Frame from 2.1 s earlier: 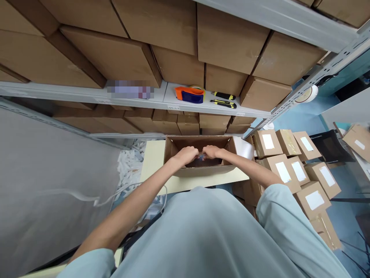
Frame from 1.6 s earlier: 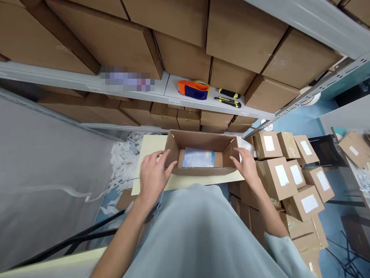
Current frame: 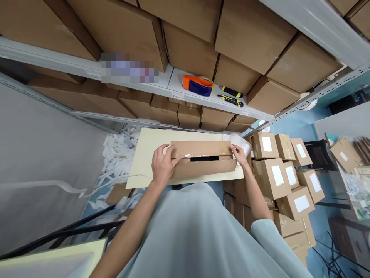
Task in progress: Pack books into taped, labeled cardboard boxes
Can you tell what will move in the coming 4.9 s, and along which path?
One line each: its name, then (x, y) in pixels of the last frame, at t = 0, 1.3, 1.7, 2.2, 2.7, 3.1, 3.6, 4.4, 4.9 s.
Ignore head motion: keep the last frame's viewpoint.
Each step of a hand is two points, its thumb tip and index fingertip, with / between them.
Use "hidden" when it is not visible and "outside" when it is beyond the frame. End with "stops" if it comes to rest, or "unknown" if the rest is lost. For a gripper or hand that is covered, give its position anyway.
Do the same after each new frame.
long cardboard box with white label: (202, 158) (183, 156) stops
orange and blue tape dispenser: (198, 86) (198, 86) (198, 86) (197, 85) (194, 84) (193, 111) (180, 143) (191, 160) (189, 145)
left hand: (182, 153)/(174, 146) (165, 149)/(153, 136) (158, 148)/(152, 136) (193, 91)/(188, 75) (188, 114)/(185, 104) (176, 128)/(178, 124) (128, 144)/(138, 135) (119, 153)/(126, 154) (137, 150)/(140, 153)
right hand: (229, 146)/(229, 151) (209, 147)/(212, 150) (210, 147)/(210, 150) (198, 91)/(198, 82) (196, 89)/(197, 83) (184, 120)/(184, 113) (166, 157)/(171, 149) (182, 170)/(191, 167) (180, 150)/(190, 150)

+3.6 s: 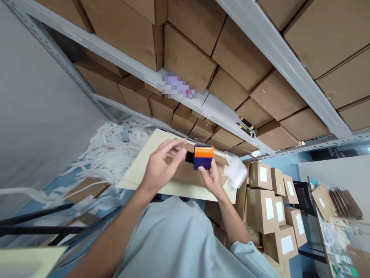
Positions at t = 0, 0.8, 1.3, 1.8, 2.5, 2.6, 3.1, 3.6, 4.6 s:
long cardboard box with white label: (191, 165) (191, 165) (191, 165) (191, 165) (192, 168) (193, 168) (197, 169) (193, 169) (196, 171)
orange and blue tape dispenser: (203, 157) (211, 174) (207, 159) (199, 164) (195, 164) (196, 163) (212, 169) (246, 182) (237, 182)
left hand: (187, 151)/(189, 144) (162, 153)/(160, 155) (165, 153)/(163, 156) unknown
right hand: (199, 167)/(199, 160) (210, 182)/(213, 181) (207, 163)/(209, 164) (198, 167)/(203, 168) (191, 168)/(198, 169) (192, 168)/(199, 170) (214, 175)/(215, 177) (252, 186)/(251, 187) (237, 185)/(236, 181)

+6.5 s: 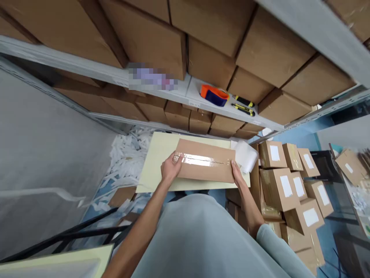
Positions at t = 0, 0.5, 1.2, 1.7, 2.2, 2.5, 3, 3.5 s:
long cardboard box with white label: (205, 161) (182, 153) (173, 157) stops
orange and blue tape dispenser: (214, 95) (214, 95) (211, 99) (201, 96) (200, 120) (206, 125) (205, 161) (222, 189)
left hand: (182, 156)/(178, 153) (151, 173)/(148, 169) (173, 121)/(167, 99) (178, 117)/(182, 102) (187, 128)/(190, 125) (192, 134)/(195, 130) (187, 151)/(190, 148) (215, 183)/(212, 183)
right hand: (232, 159)/(228, 156) (209, 172)/(211, 165) (214, 110)/(216, 99) (200, 109)/(198, 97) (189, 135)/(193, 124) (193, 139)/(198, 130) (203, 178)/(207, 169) (226, 196)/(226, 189)

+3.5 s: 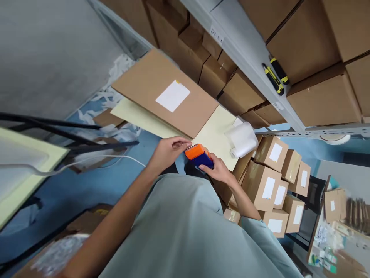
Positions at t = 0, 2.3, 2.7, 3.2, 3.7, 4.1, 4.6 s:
long cardboard box with white label: (166, 94) (176, 103) (174, 101) (178, 98) (181, 102) (180, 104) (174, 103)
orange and blue tape dispenser: (199, 158) (189, 157) (194, 157) (223, 146) (201, 147) (192, 153) (192, 152)
left hand: (193, 143)/(191, 144) (194, 118)/(179, 98) (208, 122)/(202, 104) (204, 125)/(204, 106) (183, 145)/(189, 127) (219, 121)/(213, 112) (220, 112)/(216, 114)
right hand: (199, 166)/(204, 161) (194, 163)/(188, 158) (198, 162)/(192, 158) (222, 149)/(225, 147) (202, 153)/(200, 148) (195, 160)/(191, 156) (193, 157)/(190, 154)

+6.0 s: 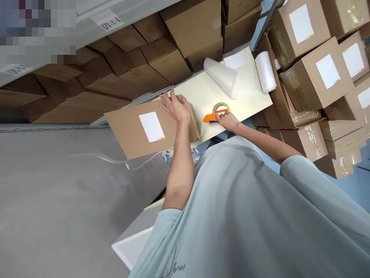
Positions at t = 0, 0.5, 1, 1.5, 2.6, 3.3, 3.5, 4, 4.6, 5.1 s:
long cardboard box with white label: (153, 127) (160, 116) (168, 107) (163, 113) (154, 117) (145, 122) (155, 117) (167, 107) (168, 110) (168, 114)
orange and blue tape dispenser: (216, 114) (211, 126) (217, 96) (216, 97) (194, 59) outside outside stops
left hand: (183, 98)/(177, 92) (202, 115)/(201, 114) (211, 125)/(210, 127) (162, 81)/(143, 75) (169, 68)/(149, 54) (172, 76)/(153, 49) (181, 104)/(173, 92) (191, 113)/(182, 107) stops
right hand: (222, 119)/(218, 116) (218, 127)/(213, 127) (225, 96)/(218, 95) (223, 98)/(217, 97) (194, 62)/(200, 56) outside outside (216, 116)/(216, 115) (203, 125)/(205, 129) (210, 127)/(210, 127)

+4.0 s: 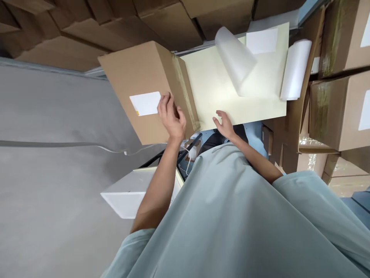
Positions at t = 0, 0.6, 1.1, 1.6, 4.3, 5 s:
long cardboard box with white label: (150, 93) (149, 90) (150, 93) (151, 94) hidden (165, 104)
rolled white bubble wrap: (236, 59) (236, 59) (236, 59) (236, 59) (236, 59) (244, 45)
left hand: (180, 106)/(173, 94) (179, 108)/(173, 95) (179, 108)/(173, 95) (180, 109)/(180, 98) unknown
right hand: (213, 115)/(214, 111) (198, 118)/(199, 122) (204, 123)/(204, 122) (195, 114)/(197, 110) unknown

